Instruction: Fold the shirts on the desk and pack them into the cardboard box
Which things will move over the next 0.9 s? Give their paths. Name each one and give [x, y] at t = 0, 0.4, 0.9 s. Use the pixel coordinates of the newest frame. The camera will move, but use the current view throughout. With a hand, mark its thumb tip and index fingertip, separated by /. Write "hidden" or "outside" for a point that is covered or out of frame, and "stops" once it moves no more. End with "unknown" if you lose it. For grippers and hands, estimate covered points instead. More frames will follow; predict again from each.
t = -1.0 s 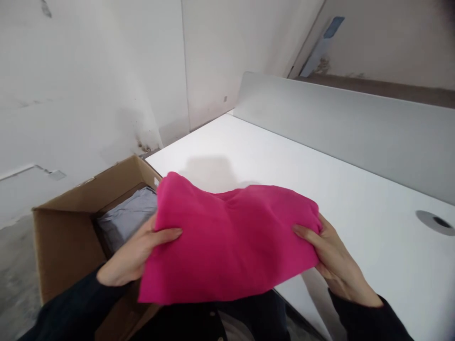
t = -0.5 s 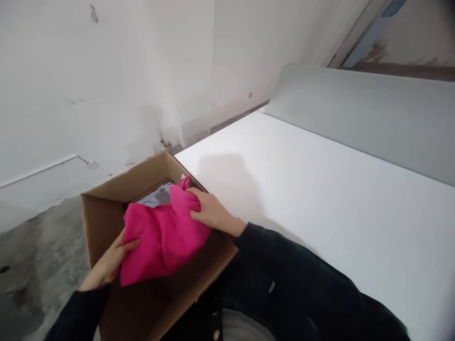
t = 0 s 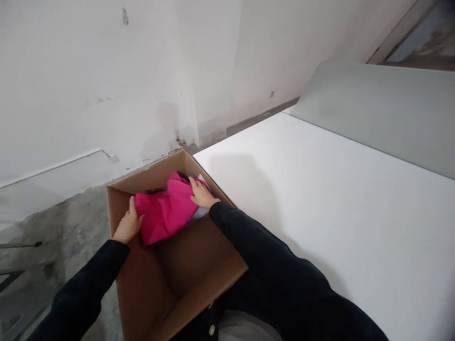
bright pink shirt: [166, 210] [171, 207] [173, 202]
left hand: [144, 213]/[136, 197] [184, 211]/[182, 204] [202, 213]/[198, 205]
right hand: [193, 196]/[188, 180] [203, 215]/[200, 213] [221, 220]/[219, 223]

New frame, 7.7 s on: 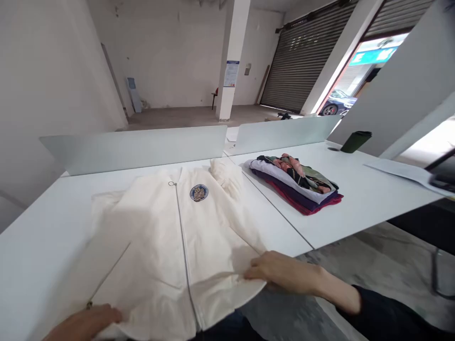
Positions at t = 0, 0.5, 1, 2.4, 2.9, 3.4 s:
cream zip-up jacket: [174, 248] [178, 241] [178, 226] [179, 228] [183, 235] [184, 227]
right hand: [260, 280]/[247, 281] [221, 179]/[216, 180] [198, 173]/[198, 171] [238, 160]/[241, 157] [268, 159]/[266, 154] [220, 167]/[218, 164]

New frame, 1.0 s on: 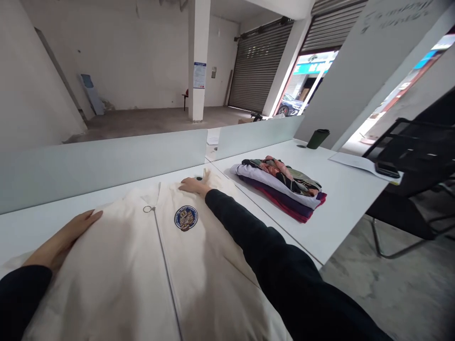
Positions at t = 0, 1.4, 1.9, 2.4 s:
cream zip-up jacket: [162, 265] [164, 267] [171, 276] [171, 266]
right hand: [181, 189]/[181, 186] [226, 170]/[227, 165] [257, 166]/[254, 160] [205, 178]/[202, 174]

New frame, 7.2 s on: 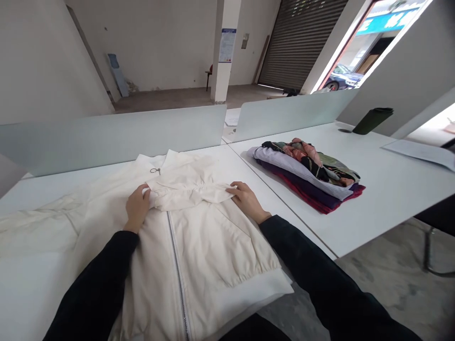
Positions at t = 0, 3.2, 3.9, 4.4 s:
left hand: [148, 190]/[148, 186] [91, 126]/[99, 117] [127, 226]/[116, 206] [109, 235]/[121, 217]
right hand: [233, 195]/[225, 192] [213, 198]/[209, 198] [193, 174]/[194, 178] [181, 159]/[174, 155]

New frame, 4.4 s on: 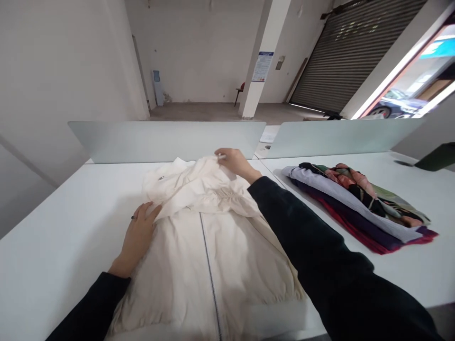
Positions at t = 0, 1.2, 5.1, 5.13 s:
cream zip-up jacket: [205, 239] [200, 237] [212, 250] [212, 252]
left hand: [150, 221]/[160, 208] [151, 226]/[165, 216] unknown
right hand: [220, 165]/[213, 160] [169, 175]/[167, 170] [329, 309]/[319, 322] [332, 311]/[321, 322]

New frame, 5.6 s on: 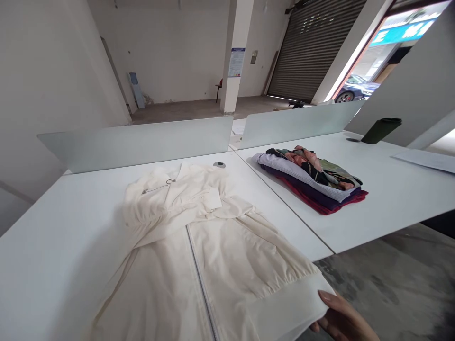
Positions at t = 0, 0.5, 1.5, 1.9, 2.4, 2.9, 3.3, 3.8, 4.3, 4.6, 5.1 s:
cream zip-up jacket: [196, 251] [179, 202] [179, 191] [178, 192] [179, 190] [180, 194] [183, 196] [187, 202] [186, 205] stops
right hand: [311, 289]/[311, 300] [278, 175]/[271, 184] [212, 157]/[210, 158] [241, 180]/[241, 184] [240, 179]/[240, 185] [243, 182]/[242, 187] [244, 179]/[245, 190] [245, 184]/[246, 189] [238, 179]/[233, 180] [234, 190]/[229, 186] [239, 183]/[232, 187]

